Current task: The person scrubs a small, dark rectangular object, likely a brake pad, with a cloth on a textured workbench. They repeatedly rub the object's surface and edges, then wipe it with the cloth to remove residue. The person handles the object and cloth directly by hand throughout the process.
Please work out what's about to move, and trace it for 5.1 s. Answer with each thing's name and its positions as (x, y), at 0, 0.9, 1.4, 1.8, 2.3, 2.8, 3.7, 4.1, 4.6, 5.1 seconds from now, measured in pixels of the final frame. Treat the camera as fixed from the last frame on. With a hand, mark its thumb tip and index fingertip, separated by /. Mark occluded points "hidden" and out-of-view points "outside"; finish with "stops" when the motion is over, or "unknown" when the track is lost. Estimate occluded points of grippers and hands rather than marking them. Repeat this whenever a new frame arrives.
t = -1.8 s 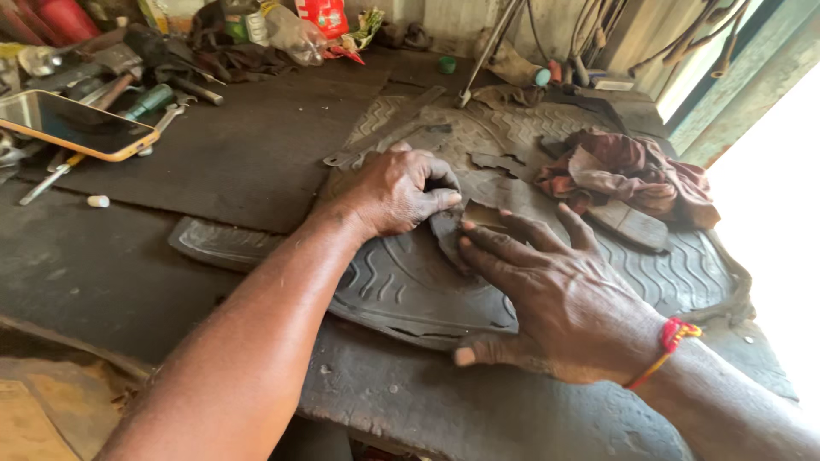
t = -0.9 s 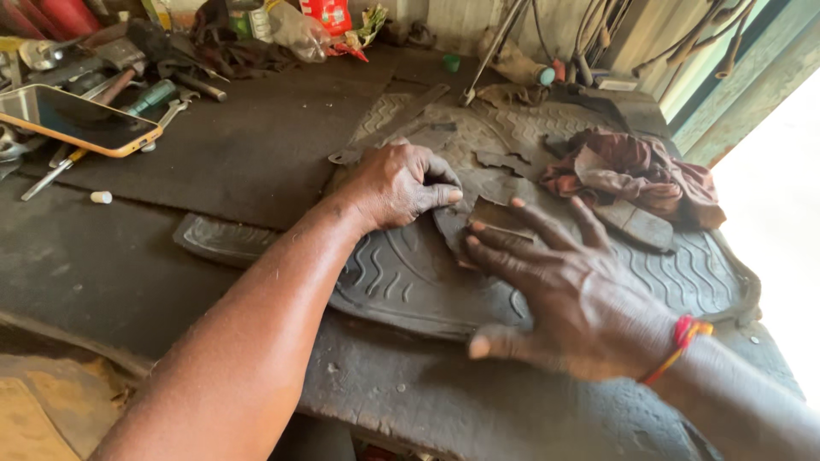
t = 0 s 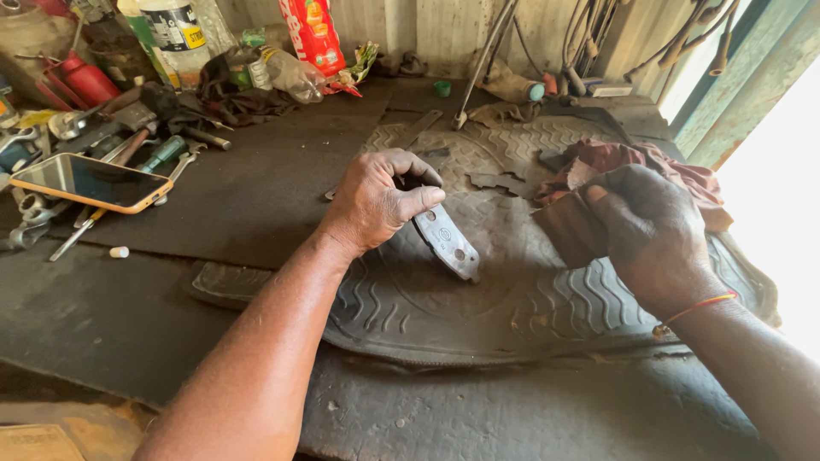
dark metal brake pad: (446, 239) (475, 280) (486, 285) (499, 255) (474, 240) (474, 241) (467, 242) (462, 222) stops
small brown abrasive cloth: (571, 227) (559, 229) (564, 225) (518, 227) (548, 188) (557, 219) (516, 231) (568, 222) (543, 225) (544, 249)
left hand: (438, 198)/(437, 185) (464, 199)/(431, 203) (506, 268)/(463, 208) (510, 302)/(498, 206) (473, 275)/(474, 217) (470, 272)/(468, 225) (463, 270)/(463, 223) (457, 244)/(467, 192) (479, 240)/(480, 175) (477, 245)/(479, 183)
right hand: (598, 195)/(596, 194) (578, 199)/(581, 199) (588, 196)/(589, 194) (525, 215)/(523, 209) (543, 203)/(541, 198) (560, 209)/(558, 205) (525, 232)/(528, 221) (592, 193)/(583, 190) (529, 230)/(533, 220) (551, 236)/(541, 221)

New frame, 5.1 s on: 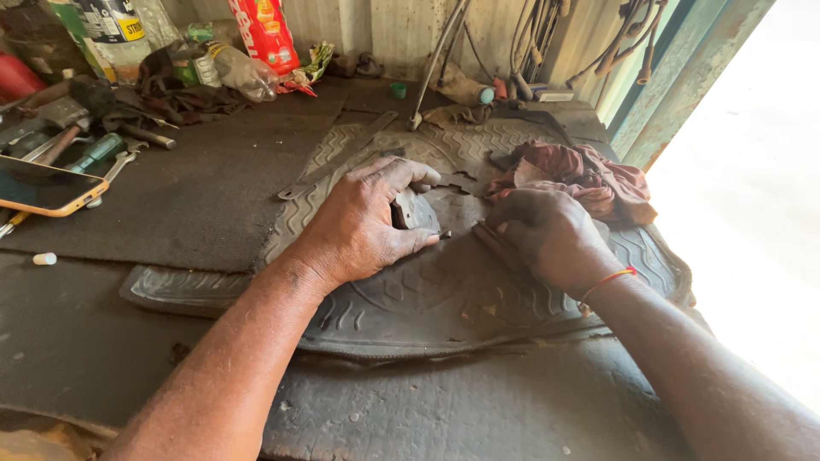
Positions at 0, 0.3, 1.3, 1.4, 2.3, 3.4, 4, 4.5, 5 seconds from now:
dark metal brake pad: (415, 213) (415, 216) (421, 228) (418, 227) (400, 216) (409, 239) (411, 240) (411, 236) (415, 242)
small brown abrasive cloth: (497, 243) (491, 248) (452, 227) (448, 225) (500, 210) (441, 232) (446, 236) (445, 238) (451, 233)
left hand: (433, 240)/(433, 179) (428, 244)/(432, 184) (434, 258)/(431, 208) (435, 252)/(426, 205) (399, 225)/(408, 203) (409, 263)/(419, 221) (409, 263)/(413, 220) (407, 256)/(409, 214) (414, 263)/(414, 226)
right hand: (503, 231)/(494, 216) (493, 242)/(491, 230) (450, 205)/(449, 212) (430, 206)/(442, 196) (490, 193)/(483, 180) (441, 231)/(440, 218) (439, 232)/(457, 222) (447, 235)/(465, 226) (445, 223)/(462, 214)

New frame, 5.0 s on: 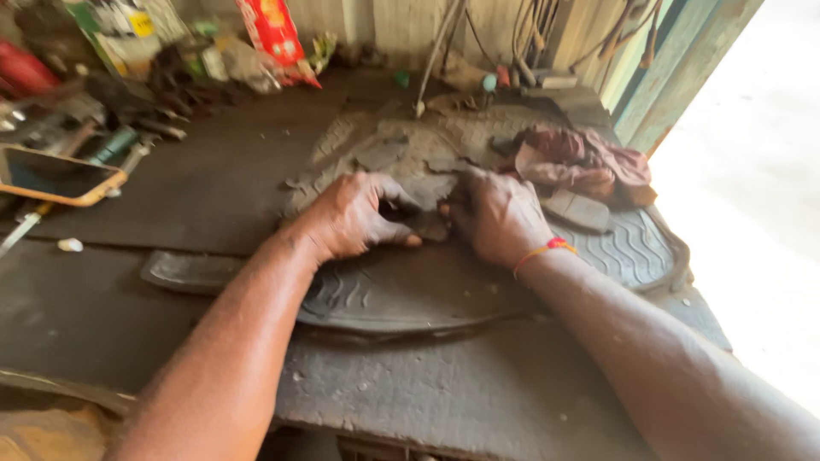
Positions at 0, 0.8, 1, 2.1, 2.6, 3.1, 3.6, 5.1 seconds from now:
dark metal brake pad: (418, 224) (410, 217) (401, 210) (388, 219) (387, 221) (386, 224) (388, 225) (413, 218)
small brown abrasive cloth: (452, 215) (475, 196) (507, 180) (397, 236) (402, 240) (402, 241) (402, 241) (482, 160)
left hand: (417, 244)/(416, 210) (414, 239)/(401, 200) (413, 240)/(398, 189) (390, 279)/(398, 184) (392, 271)/(400, 192) (390, 271)/(402, 191) (388, 273)/(398, 193) (389, 198)/(378, 190)
right hand: (446, 206)/(462, 197) (466, 184)/(487, 173) (516, 150)/(532, 156) (427, 255)/(394, 255) (434, 234)/(387, 218) (437, 238)/(403, 219) (438, 237)/(407, 222) (498, 161)/(475, 142)

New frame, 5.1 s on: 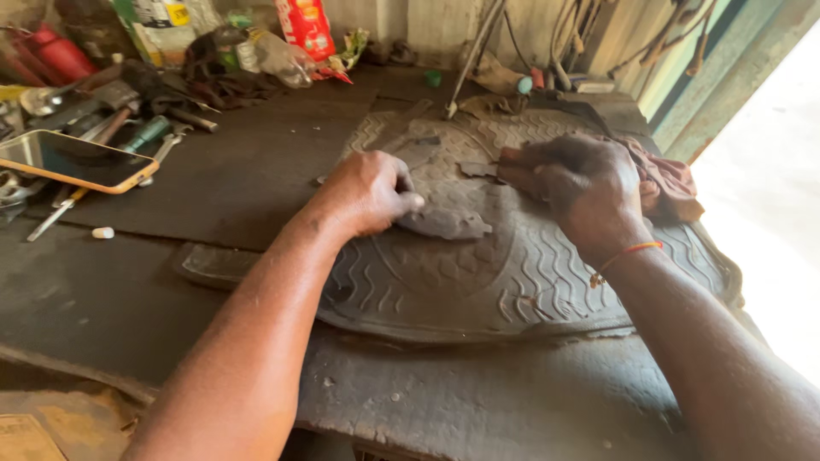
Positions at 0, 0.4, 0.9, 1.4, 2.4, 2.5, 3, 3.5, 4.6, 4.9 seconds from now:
dark metal brake pad: (442, 224) (433, 240) (422, 233) (430, 235) (434, 240) (430, 240) (435, 236) (447, 241) (450, 238) (442, 232)
small brown abrasive cloth: (523, 170) (442, 243) (433, 246) (436, 247) (449, 236) (443, 240) (449, 233) (459, 249) (526, 207) (470, 240)
left hand: (420, 202)/(408, 193) (414, 263)/(414, 226) (419, 262)/(417, 216) (420, 259)/(420, 214) (419, 264)/(422, 227) (420, 263)/(422, 228) (420, 257)/(422, 220) (423, 261)/(429, 228) (424, 268)/(430, 218) (422, 256)/(426, 212)
right hand: (541, 173)/(517, 152) (463, 246)/(436, 229) (448, 270)/(425, 231) (440, 261)/(423, 226) (433, 293)/(445, 217) (433, 312)/(440, 228) (433, 300)/(448, 214) (471, 274)/(449, 241) (520, 212)/(517, 198) (491, 251)/(461, 226)

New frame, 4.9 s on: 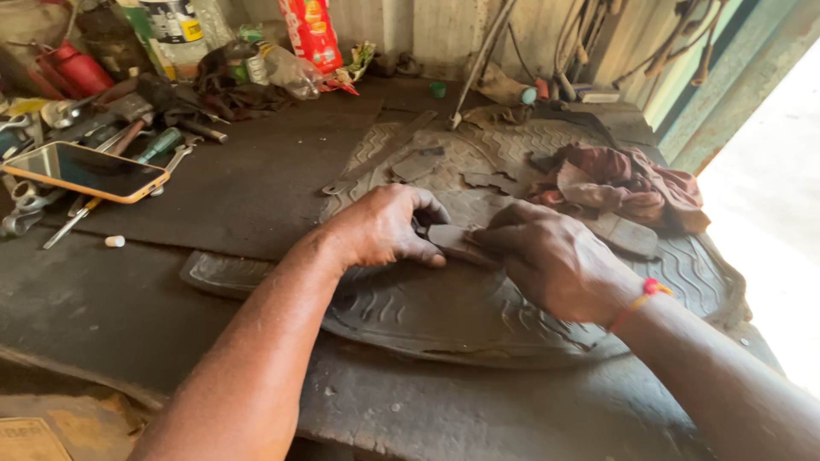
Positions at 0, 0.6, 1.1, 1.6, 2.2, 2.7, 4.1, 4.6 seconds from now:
dark metal brake pad: (459, 242) (456, 244) (453, 248) (445, 244) (452, 249) (459, 254) (465, 254) (460, 259)
small brown abrasive cloth: (487, 251) (478, 252) (464, 258) (458, 252) (467, 238) (477, 236) (489, 242) (468, 253)
left hand: (439, 266)/(443, 222) (433, 265)/(428, 232) (431, 270)/(429, 242) (440, 273)/(429, 237) (436, 281)/(432, 244) (438, 279)/(439, 252) (438, 279)/(418, 253) (434, 284)/(433, 248)
right hand: (508, 263)/(477, 237) (471, 335)/(464, 226) (463, 358)/(453, 239) (444, 341)/(448, 221) (470, 267)/(447, 224) (483, 254)/(449, 225) (487, 255)/(466, 233) (466, 259)/(444, 238)

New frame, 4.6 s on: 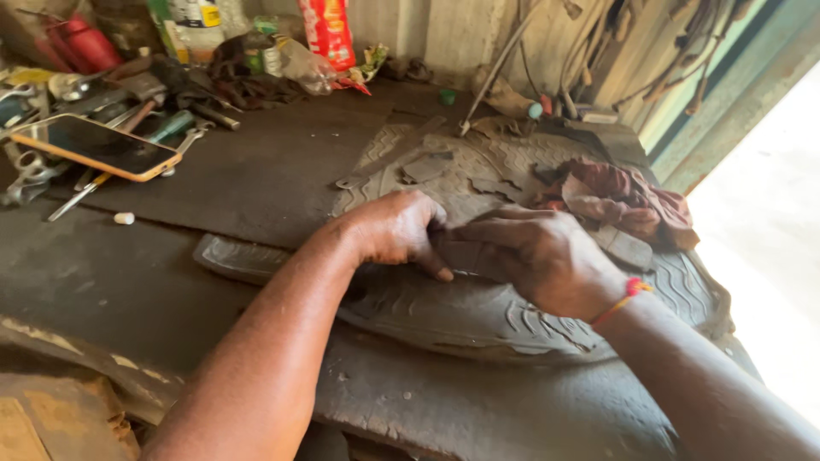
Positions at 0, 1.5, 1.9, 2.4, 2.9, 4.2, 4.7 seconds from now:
dark metal brake pad: (466, 256) (477, 256) (475, 250) (479, 260) (498, 218) (456, 232) (452, 228)
small brown abrasive cloth: (482, 250) (500, 253) (503, 247) (579, 245) (566, 249) (481, 204) (485, 249)
left hand: (441, 279)/(440, 245) (442, 271)/(443, 246) (442, 268)/(441, 244) (461, 271)/(439, 241) (506, 200)/(507, 203) (457, 173)/(466, 181) (454, 164)/(453, 182)
right hand: (480, 255)/(459, 234) (511, 262)/(477, 243) (506, 262)/(479, 236) (585, 247)/(570, 231) (568, 252)/(563, 234) (484, 206)/(469, 183) (500, 255)/(472, 234)

